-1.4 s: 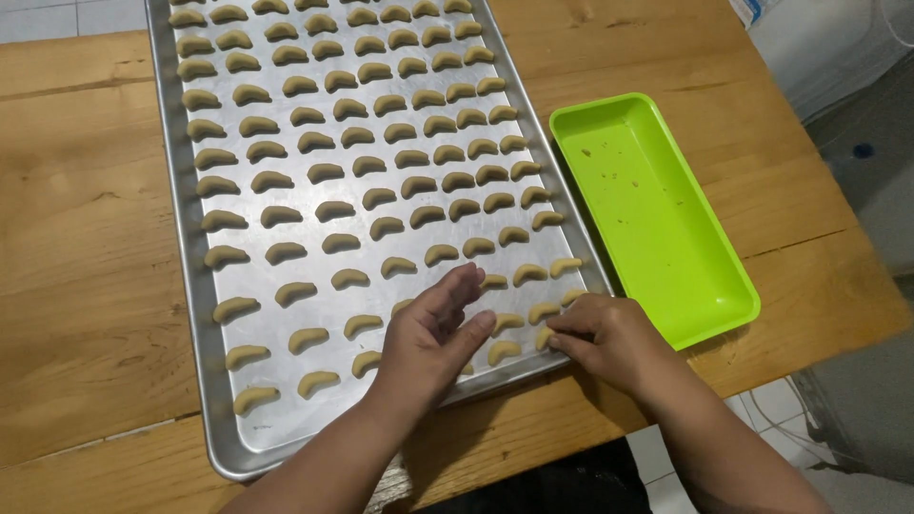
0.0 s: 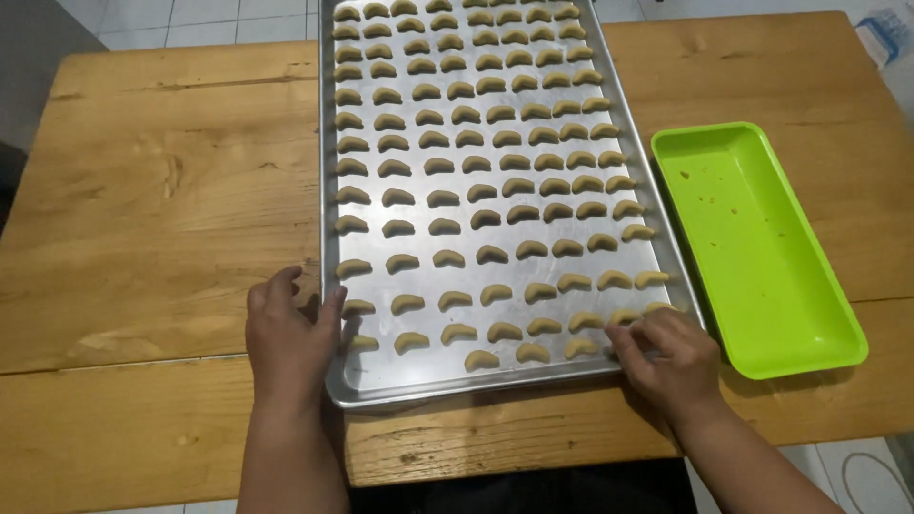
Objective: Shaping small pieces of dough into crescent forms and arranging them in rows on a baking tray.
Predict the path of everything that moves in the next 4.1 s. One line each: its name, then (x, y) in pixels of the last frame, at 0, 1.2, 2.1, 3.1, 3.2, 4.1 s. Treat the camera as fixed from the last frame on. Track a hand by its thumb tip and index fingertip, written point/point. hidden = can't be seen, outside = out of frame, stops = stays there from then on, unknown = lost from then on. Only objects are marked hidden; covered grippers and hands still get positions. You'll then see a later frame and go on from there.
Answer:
crescent dough piece: (481, 360) (481, 360) (486, 356) (453, 357) stops
left hand: (344, 297)/(299, 273) (425, 344)/(424, 323) (461, 370)/(470, 351) (445, 366)/(435, 369) (455, 372)/(440, 368) (443, 380)/(445, 372)
right hand: (610, 325)/(629, 343) (637, 343)/(636, 334) (600, 357)/(591, 340) (571, 356)/(569, 350) (596, 357)/(596, 346) (638, 352)/(632, 329)

